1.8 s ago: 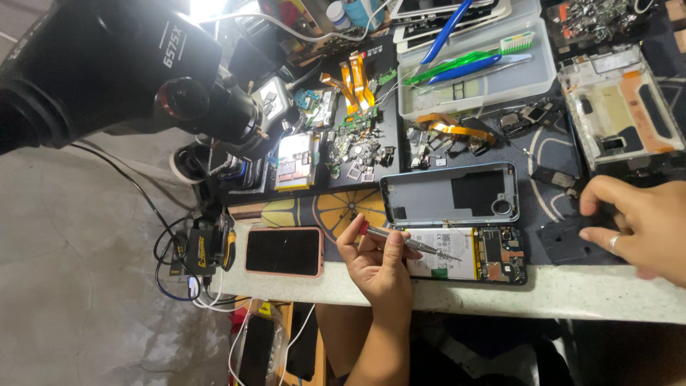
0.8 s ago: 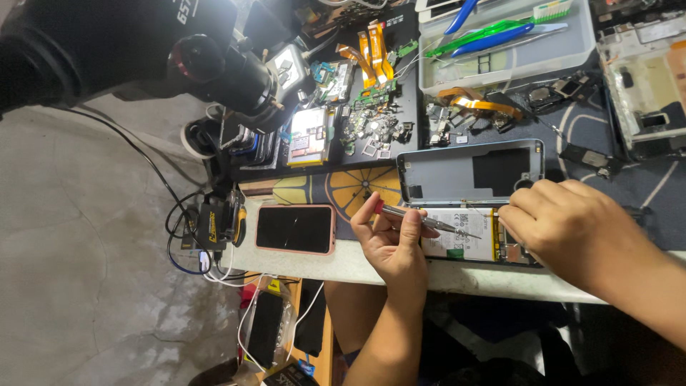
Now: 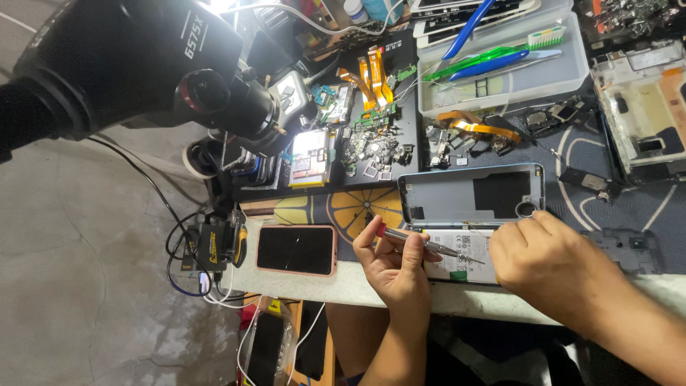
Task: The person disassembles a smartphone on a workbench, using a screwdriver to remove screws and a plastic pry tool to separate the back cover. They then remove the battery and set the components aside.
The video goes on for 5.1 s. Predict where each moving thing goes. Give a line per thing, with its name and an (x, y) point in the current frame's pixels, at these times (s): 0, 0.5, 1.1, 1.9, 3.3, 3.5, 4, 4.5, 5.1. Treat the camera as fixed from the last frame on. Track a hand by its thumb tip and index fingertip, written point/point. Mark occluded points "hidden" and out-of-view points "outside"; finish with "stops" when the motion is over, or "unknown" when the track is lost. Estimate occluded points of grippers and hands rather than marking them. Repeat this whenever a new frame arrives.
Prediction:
red-capped precision screwdriver: (427, 244) (426, 244) (427, 242) (429, 241) (486, 246) (480, 270) (418, 262) (411, 254) (458, 277)
light blue phone back cover: (472, 195) (472, 195) (475, 195) (516, 175) (575, 284) (570, 284) (511, 258) (494, 252) (542, 280)
black plastic motherboard shield: (629, 250) (629, 250) (629, 250) (629, 250) (629, 250) (629, 250) (629, 250) (591, 237) (559, 226)
left hand: (413, 238)/(382, 219) (412, 237)/(381, 219) (412, 235)/(381, 217) (414, 233)/(382, 215) (473, 252)/(471, 255) (528, 277)/(476, 275) (475, 247)/(445, 266) (463, 237)/(437, 260) (510, 261)/(477, 280)
right hand: (520, 253)/(518, 253) (521, 252)/(524, 253) (531, 205)/(533, 187) (585, 138)/(583, 128) (575, 213)/(565, 208) (568, 216)/(561, 208) (595, 204)/(582, 198) (588, 268)/(585, 239) (549, 248)/(557, 201)

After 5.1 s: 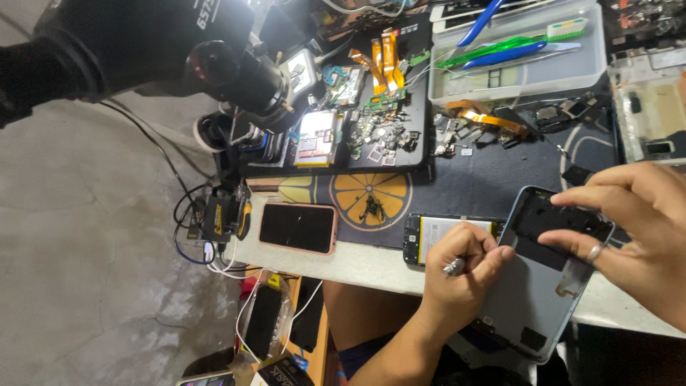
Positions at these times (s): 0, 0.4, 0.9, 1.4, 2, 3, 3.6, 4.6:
red-capped precision screwdriver: (456, 266) (406, 272) (349, 263) (532, 36) (573, 32) (372, 242) (381, 253) (388, 258)
light blue phone back cover: (539, 274) (469, 265) (405, 238) (558, 70) (584, 58) (564, 69) stops
opened smartphone body: (450, 236) (450, 236) (450, 236) (474, 242) (489, 245) (472, 244) (487, 245) (493, 247)
white phone battery with yellow edges: (445, 234) (445, 234) (445, 234) (464, 242) (498, 243) (447, 244) (459, 243) (464, 242)
black plastic motherboard shield: (561, 222) (469, 210) (396, 192) (570, 8) (596, 2) (577, 19) stops
left hand: (509, 254)/(474, 270) (441, 247)/(421, 272) (381, 228)/(362, 254) (521, 48)/(501, 54) (546, 43)/(539, 40) (387, 237)/(385, 237) (397, 229)/(395, 247) (403, 230)/(399, 251)
right hand: (550, 244)/(564, 198) (562, 239)/(567, 219) (524, 251)/(532, 238) (525, 288)/(504, 269) (514, 282)/(504, 265) (522, 286)/(516, 209) (544, 287)/(536, 212) (550, 290)/(538, 210)

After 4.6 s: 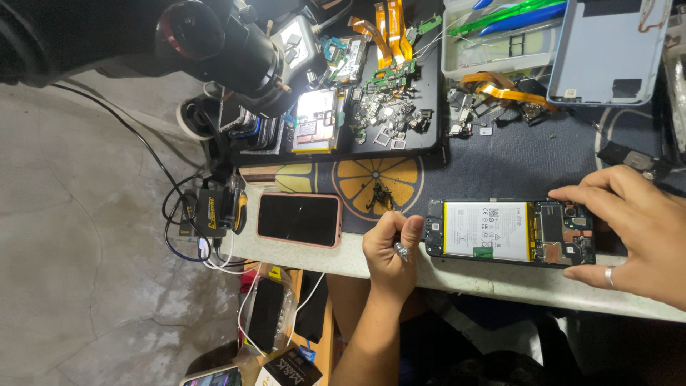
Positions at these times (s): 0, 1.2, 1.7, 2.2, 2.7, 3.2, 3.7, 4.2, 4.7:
red-capped precision screwdriver: (401, 250) (405, 249) (415, 222) (521, 159) (450, 172) (543, 154) (559, 154) stops
opened smartphone body: (510, 232) (505, 233) (507, 232) (508, 229) (508, 229) (508, 229) (508, 229) (508, 229) (495, 225)
left hand: (418, 219)/(411, 241) (421, 218)/(412, 240) (447, 229)/(413, 214) (500, 167)/(500, 153) (434, 181)/(440, 162) (504, 161)/(530, 139) (520, 156)/(537, 130) (455, 239)/(451, 230) (478, 256)/(478, 249)
right hand: (570, 275)/(558, 191) (565, 274)/(543, 205) (561, 277)/(539, 204) (566, 267)/(556, 198) (567, 221)/(570, 182) (605, 177)/(613, 163) (602, 177)/(607, 150) (544, 254)/(547, 223) (507, 264)/(505, 235)

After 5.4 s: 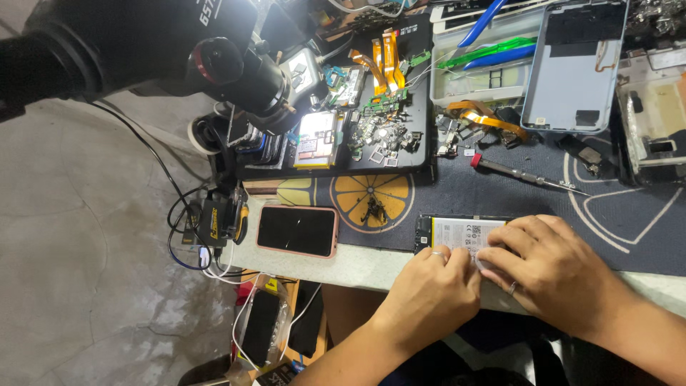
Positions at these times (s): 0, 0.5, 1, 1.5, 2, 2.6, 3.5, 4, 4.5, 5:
opened smartphone body: (477, 236) (478, 235) (482, 234) (481, 248) (488, 254) (485, 254) (473, 231) (453, 198) (456, 199) (554, 236)
white phone battery with yellow edges: (466, 235) (466, 232) (467, 231) (464, 247) (470, 252) (468, 251) (449, 232) (473, 234) (497, 236) (523, 238)
left hand: (468, 284)/(460, 279) (466, 275)/(465, 261) (464, 293)/(471, 251) (458, 276)/(460, 277) (468, 278)/(459, 287) (459, 280)/(462, 274) (434, 258)/(433, 260) (414, 214)/(419, 223) (416, 218)/(423, 227) (504, 277)/(501, 273)
right hand: (491, 277)/(480, 250) (487, 273)/(481, 251) (482, 279)/(482, 269) (482, 281)/(483, 255) (505, 295)/(493, 221) (502, 294)/(491, 223) (533, 270)/(567, 199) (501, 260)/(494, 209) (500, 257)/(497, 211) (514, 286)/(528, 198)

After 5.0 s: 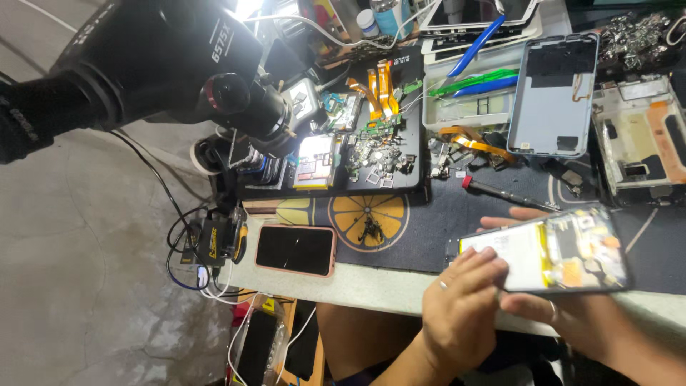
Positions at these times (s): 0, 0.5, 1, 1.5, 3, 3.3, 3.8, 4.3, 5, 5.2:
opened smartphone body: (541, 253) (523, 253) (528, 255) (528, 247) (544, 252) (526, 244) (522, 236) (531, 233) (538, 237) (536, 237)
white phone battery with yellow edges: (510, 255) (499, 256) (504, 258) (504, 252) hidden (497, 234) (499, 224) (507, 240) stops
left hand: (495, 293)/(492, 289) (489, 277)/(482, 269) (494, 287)/(486, 280) (491, 288)/(490, 276) (541, 286)/(540, 251) (536, 279)/(542, 265) (531, 264)/(522, 255) (509, 288)/(498, 241) (506, 269)/(496, 263) (496, 259)/(495, 256)
right hand: (507, 302)/(516, 217) (494, 293)/(500, 224) (498, 299)/(507, 227) (506, 286)/(500, 220) (494, 300)/(505, 265) (505, 277)/(503, 215) (509, 277)/(491, 213) (507, 278)/(498, 205) (516, 270)/(508, 215) (520, 269)/(511, 219)

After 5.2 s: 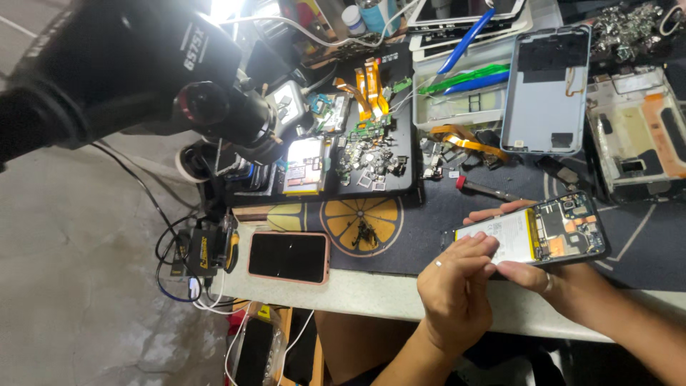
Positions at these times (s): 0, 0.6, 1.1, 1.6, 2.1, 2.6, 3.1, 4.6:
opened smartphone body: (525, 235) (531, 246) (522, 238) (521, 235) (511, 236) stops
white phone battery with yellow edges: (498, 238) (483, 220) (436, 202) (430, 199) (431, 213) (436, 214) (472, 219) (540, 214)
left hand: (485, 258)/(485, 255) (446, 229)/(448, 227) (391, 209)/(400, 208) (386, 203)/(394, 196) (416, 209)/(405, 199) (413, 212)/(411, 200) (451, 229)/(441, 222) (492, 240)/(490, 214)
right hand: (510, 266)/(500, 214) (498, 274)/(502, 221) (503, 275)/(494, 204) (505, 277)/(514, 192) (520, 268)/(516, 287) (492, 286)/(493, 314) (516, 257)/(492, 243) (553, 212)/(555, 208)

